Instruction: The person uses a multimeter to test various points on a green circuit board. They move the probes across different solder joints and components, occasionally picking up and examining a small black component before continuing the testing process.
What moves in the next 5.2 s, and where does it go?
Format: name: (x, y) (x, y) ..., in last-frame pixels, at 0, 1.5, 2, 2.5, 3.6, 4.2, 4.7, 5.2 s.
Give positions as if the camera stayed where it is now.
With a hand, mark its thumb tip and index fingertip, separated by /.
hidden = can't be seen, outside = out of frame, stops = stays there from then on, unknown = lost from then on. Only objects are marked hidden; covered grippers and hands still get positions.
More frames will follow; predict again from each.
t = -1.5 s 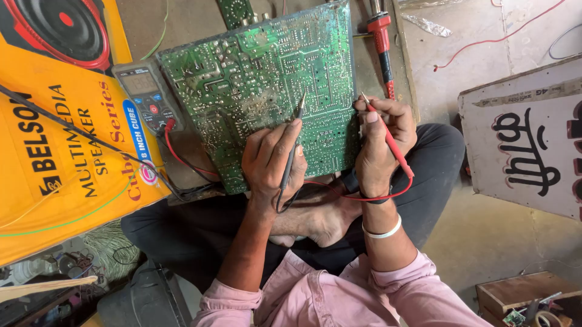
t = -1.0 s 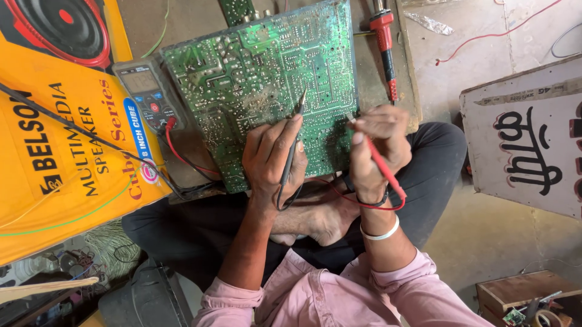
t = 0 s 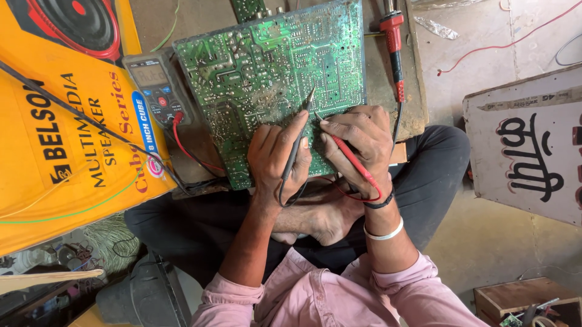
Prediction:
red multimeter probe: (349, 155) (350, 146) (349, 145) (348, 146) (361, 147) (358, 147) (368, 144) (364, 144)
right hand: (321, 136)/(325, 125) (321, 132)/(331, 126) (321, 131)/(330, 123) (320, 134)/(330, 128) (339, 121)/(350, 123) (338, 122)/(349, 125) (349, 113)/(361, 114) (343, 114)/(354, 114)

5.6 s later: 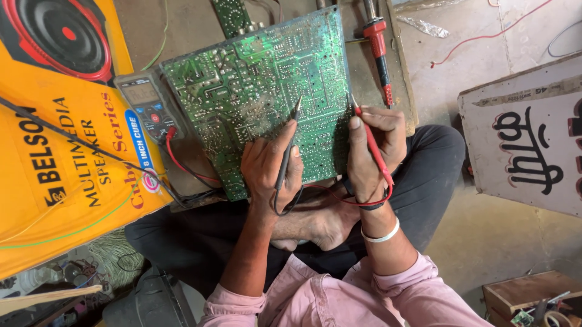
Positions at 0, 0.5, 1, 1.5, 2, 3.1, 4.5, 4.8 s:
red multimeter probe: (371, 143) (375, 140) (372, 138) (377, 135) (362, 129) (371, 133) (353, 129) (352, 128)
right hand: (354, 116)/(366, 116) (360, 115)/(365, 107) (357, 117)/(366, 108) (364, 113)/(365, 87) (348, 110)/(361, 79) (361, 113)/(366, 116) (341, 118)/(344, 104) (340, 118)/(345, 103)

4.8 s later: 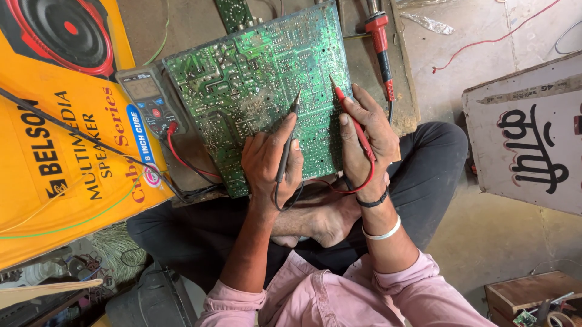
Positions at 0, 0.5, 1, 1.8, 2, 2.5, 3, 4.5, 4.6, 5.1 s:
red multimeter probe: (355, 124) (375, 138) (357, 213) (301, 212) (296, 213) hidden hidden hidden hidden hidden
black multimeter probe: (286, 144) (288, 143) (280, 146) (270, 147) (266, 149) (281, 154) (283, 152) (283, 155) (282, 156) (286, 150)
left hand: (295, 138)/(291, 115) (295, 138)/(293, 115) (287, 141)/(283, 119) (277, 145)/(276, 124) (273, 147)/(271, 125) (291, 145)/(292, 125) (291, 147)/(288, 127) (291, 149)/(289, 128) (291, 148)/(289, 129) (295, 142)/(293, 121)
right hand: (343, 114)/(348, 99) (396, 153)/(379, 120) (349, 209)/(345, 194) (284, 219)/(289, 212) (281, 224)/(291, 216) (280, 217)/(283, 210) (279, 226)/(283, 221) (249, 223)/(238, 220) (250, 218)/(239, 216) (256, 196)/(243, 196)

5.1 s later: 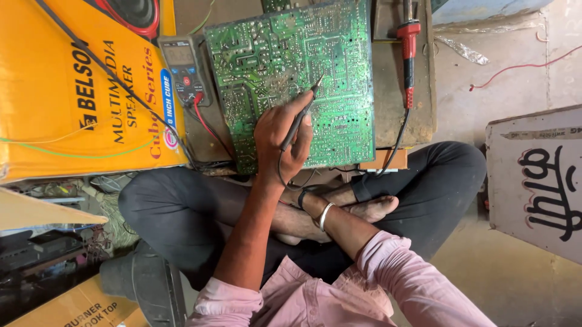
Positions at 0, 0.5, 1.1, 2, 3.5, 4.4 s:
red multimeter probe: hidden hidden (331, 214) (322, 78) (319, 70) (317, 70)
black multimeter probe: (298, 120) (298, 122) (297, 125) (300, 126) (305, 128) (305, 130)
right hand: (261, 171)/(249, 170) (267, 159)/(254, 161) (346, 214)/(314, 209) (331, 91)/(334, 80) (333, 84)/(325, 70) (334, 87)/(326, 73)

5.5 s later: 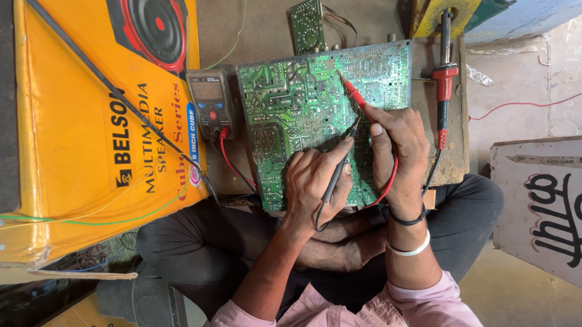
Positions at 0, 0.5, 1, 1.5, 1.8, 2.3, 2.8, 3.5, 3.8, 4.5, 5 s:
red multimeter probe: (362, 103) (398, 91) (405, 101) (399, 97) (386, 93) (396, 94) (407, 88) (359, 116) (353, 119) stops
left hand: (347, 164)/(349, 138) (345, 164)/(348, 138) (342, 165)/(346, 141) (343, 166)/(347, 142) (340, 164)/(345, 140) (340, 165)/(344, 140) (335, 161)/(341, 139) (342, 167)/(343, 141) stops
right hand: (374, 122)/(370, 107) (402, 116)/(405, 95) (403, 122)/(408, 105) (399, 123)/(404, 102) (385, 123)/(389, 103) (396, 119)/(400, 97) (409, 120)/(410, 94) (375, 130)/(373, 111) (369, 132)/(365, 114) (371, 132)/(365, 116) (377, 134)/(369, 118)

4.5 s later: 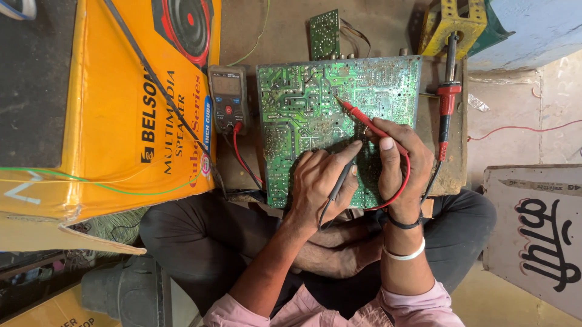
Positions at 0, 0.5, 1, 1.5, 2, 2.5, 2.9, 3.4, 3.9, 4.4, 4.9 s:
red multimeter probe: (368, 124) (371, 123) (517, 185) (422, 167) (399, 159) (398, 159) (400, 161) (401, 164) (382, 168) (414, 162) (409, 167)
black multimeter probe: (344, 174) (344, 174) (344, 172) (343, 169) (341, 168) (341, 169) (340, 169) (339, 171) (327, 175) (349, 168) (348, 171)
left hand: (353, 167)/(357, 141) (353, 168)/(358, 142) (352, 169)/(357, 144) (350, 167)/(357, 143) (348, 166)/(355, 142) (351, 166)/(355, 143) (350, 167)/(354, 142) (348, 166)/(354, 144) (338, 171)/(339, 150) (358, 161)/(364, 140) (354, 168)/(362, 144)
right hand: (385, 135)/(379, 120) (390, 137)/(383, 122) (551, 209)/(533, 181) (405, 138)/(404, 133) (379, 137)/(384, 128) (378, 137)/(382, 127) (383, 136)/(385, 129) (381, 139)/(381, 130) (366, 147)/(365, 137) (393, 138)/(393, 131) (388, 140)/(391, 133)

